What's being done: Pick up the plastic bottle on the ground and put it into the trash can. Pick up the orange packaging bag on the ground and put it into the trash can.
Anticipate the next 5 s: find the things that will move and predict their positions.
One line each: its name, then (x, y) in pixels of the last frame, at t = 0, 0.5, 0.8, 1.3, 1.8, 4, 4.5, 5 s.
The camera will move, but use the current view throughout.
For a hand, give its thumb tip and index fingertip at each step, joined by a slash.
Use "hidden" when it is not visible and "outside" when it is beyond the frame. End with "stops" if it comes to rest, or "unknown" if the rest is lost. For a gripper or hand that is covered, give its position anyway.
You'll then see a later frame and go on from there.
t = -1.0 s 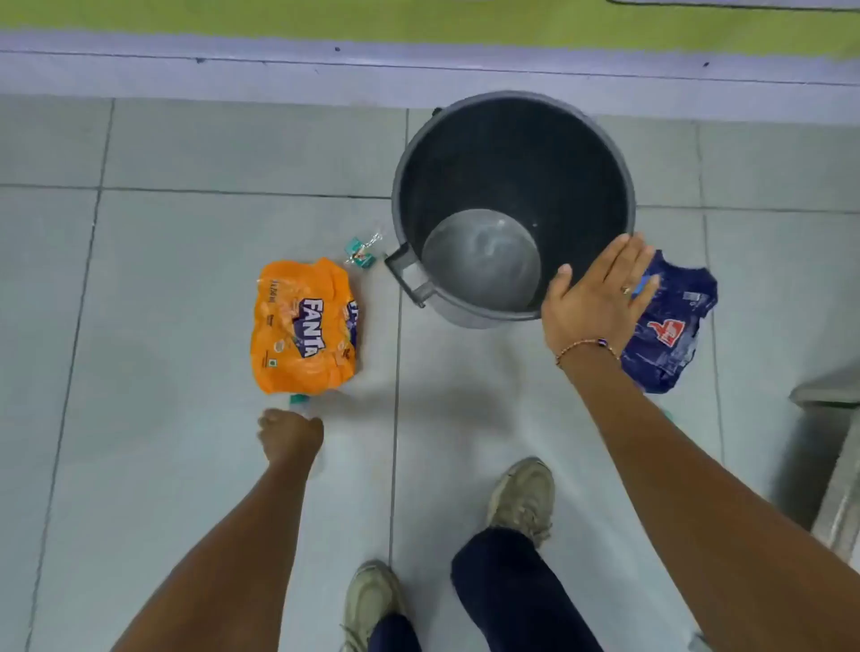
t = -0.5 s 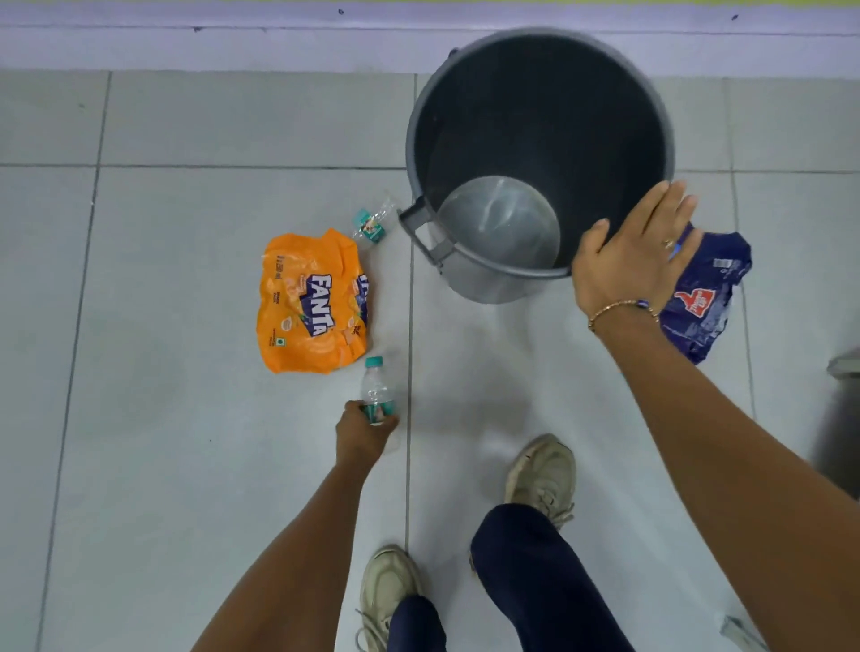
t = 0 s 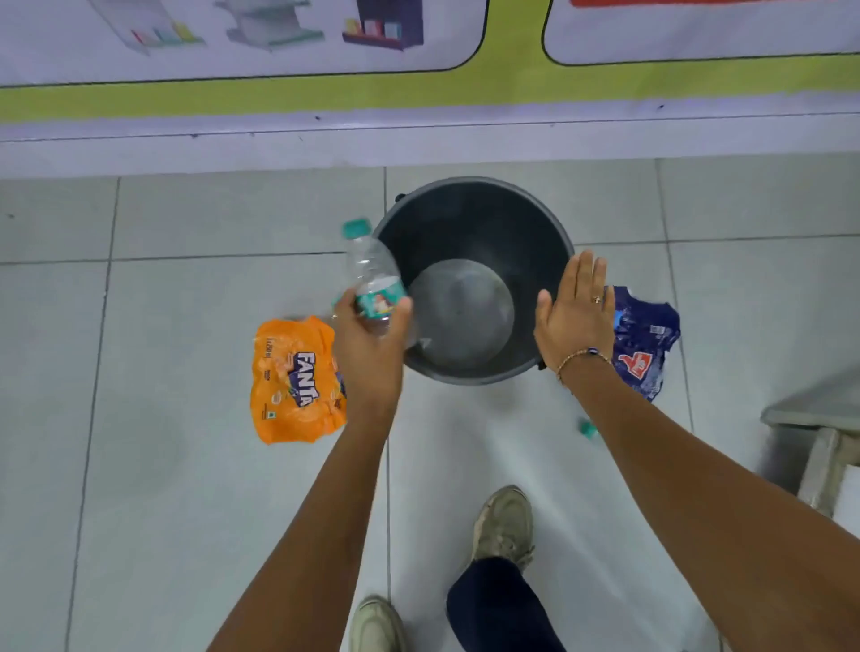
small clear plastic bottle with teal cap: (378, 285) (469, 310) (416, 305) (416, 305) (416, 305) hidden hidden hidden
orange Fanta packaging bag: (297, 379) (297, 379) (297, 379) (297, 379) (298, 379) (447, 292) stops
small clear plastic bottle with teal cap: (347, 305) (347, 305) (347, 305) (347, 305) (347, 305) hidden (308, 344) (454, 274)
left hand: (402, 297)/(367, 286) (476, 321)/(448, 314) (422, 241)/(421, 227) (327, 422)/(328, 446) (315, 436)/(322, 431) unknown
right hand: (546, 292)/(581, 257) (534, 275)/(572, 239) (535, 293)/(576, 263) (538, 326)/(579, 302) (537, 326)/(579, 298) (528, 302)/(576, 280) (532, 312)/(574, 277) (534, 318)/(572, 280)

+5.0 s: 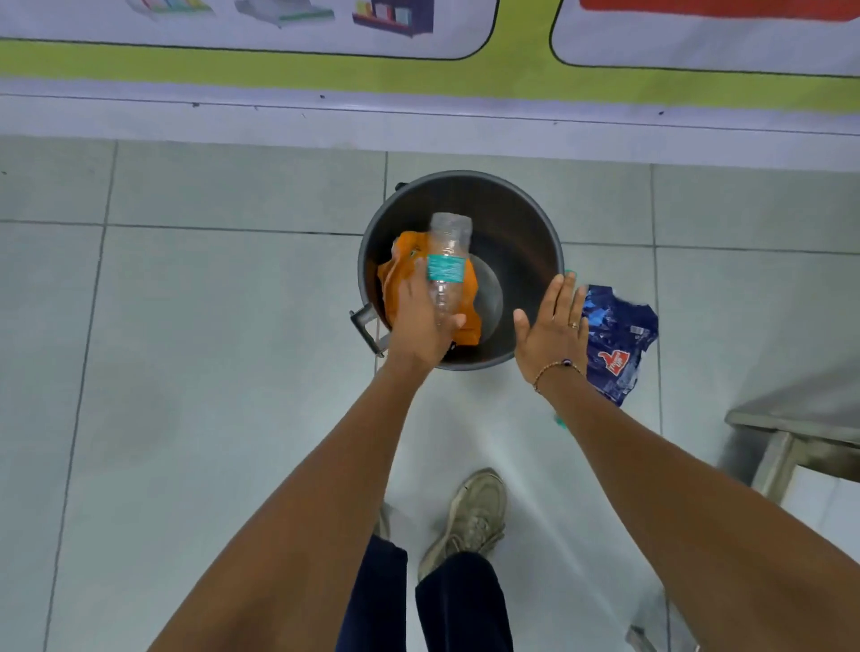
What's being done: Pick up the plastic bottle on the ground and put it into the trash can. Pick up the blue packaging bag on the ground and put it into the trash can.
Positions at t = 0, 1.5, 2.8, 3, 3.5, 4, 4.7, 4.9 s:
small clear plastic bottle with teal cap: (447, 263) (487, 303) (487, 303) (487, 303) (487, 303) (487, 303) hidden hidden
small clear plastic bottle with teal cap: (560, 421) (531, 434) (461, 297) (461, 297) (461, 297) (461, 297) hidden hidden
blue Thums Up packaging bag: (617, 341) (617, 341) (617, 341) (598, 338) (597, 349) (683, 239) (453, 258) (456, 266)
left hand: (460, 314)/(426, 262) (417, 281)/(390, 250) (416, 275)/(378, 249) (418, 273)/(376, 249) (417, 274)/(376, 247) (402, 281)/(370, 251) (398, 281)/(367, 249) (403, 275)/(369, 248)
right hand: (520, 310)/(559, 277) (517, 426)/(537, 420) (610, 340)/(607, 351) (599, 349)/(628, 365) (626, 369)/(623, 387) (696, 312)/(693, 310) (483, 282)/(506, 294) (591, 261)/(583, 286)

